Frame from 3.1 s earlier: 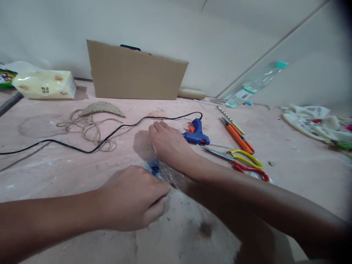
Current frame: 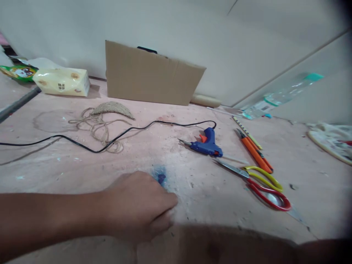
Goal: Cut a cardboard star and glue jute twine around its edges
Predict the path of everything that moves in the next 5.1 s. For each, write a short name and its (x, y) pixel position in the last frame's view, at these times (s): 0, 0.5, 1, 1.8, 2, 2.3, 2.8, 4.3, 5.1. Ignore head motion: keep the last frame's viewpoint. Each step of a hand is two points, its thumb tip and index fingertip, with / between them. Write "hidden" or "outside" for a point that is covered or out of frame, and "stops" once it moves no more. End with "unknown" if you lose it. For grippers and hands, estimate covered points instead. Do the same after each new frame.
blue hot glue gun: (206, 145) (207, 131) (202, 122) stops
left hand: (169, 213)/(156, 214) (158, 155)/(145, 145) (141, 134)/(139, 121) (161, 169)/(163, 143) (165, 173)/(167, 144) (163, 171)/(167, 147) (162, 169)/(165, 145) (162, 167)/(162, 144) (148, 166)/(156, 157)

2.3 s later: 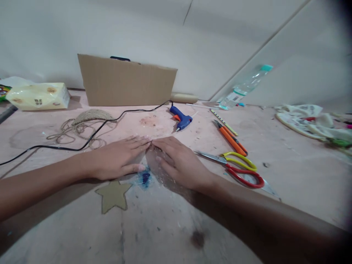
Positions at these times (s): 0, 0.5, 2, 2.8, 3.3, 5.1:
left hand: (146, 169)/(151, 146) (145, 167)/(149, 144) (146, 166)/(147, 144) (130, 167)/(139, 157) (127, 164)/(130, 168) (127, 160)/(129, 157)
right hand: (158, 158)/(148, 144) (154, 158)/(148, 144) (150, 162)/(146, 144) (146, 179)/(148, 147) (148, 154)/(142, 141) unknown

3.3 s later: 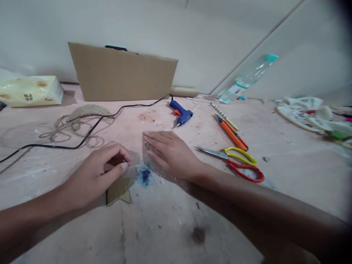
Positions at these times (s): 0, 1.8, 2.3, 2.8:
left hand: (126, 162)/(129, 166) (126, 159)/(128, 155) (126, 162)/(128, 165) (126, 165)/(127, 170)

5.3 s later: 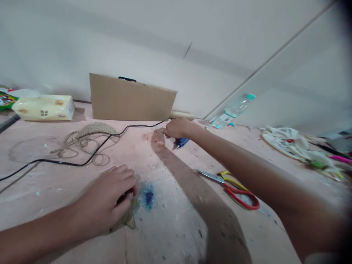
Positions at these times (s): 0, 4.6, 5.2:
loose jute twine: (79, 147) (71, 140) (61, 132)
left hand: (128, 194)/(133, 201) (79, 119)/(71, 121) unknown
right hand: (159, 128)/(160, 122) (91, 173)/(79, 162) (69, 143)/(55, 146)

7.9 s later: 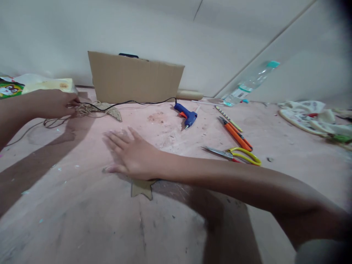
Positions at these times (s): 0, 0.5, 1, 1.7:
right hand: (101, 173)/(101, 140) (126, 150)/(118, 142) (128, 148)/(121, 146) (124, 157)/(121, 153)

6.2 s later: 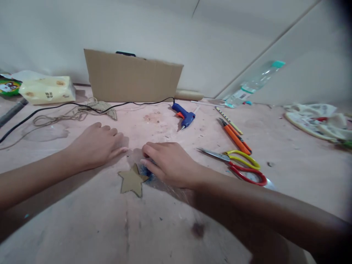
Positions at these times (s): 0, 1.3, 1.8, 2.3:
right hand: (142, 160)/(146, 161) (127, 157)/(125, 160) unknown

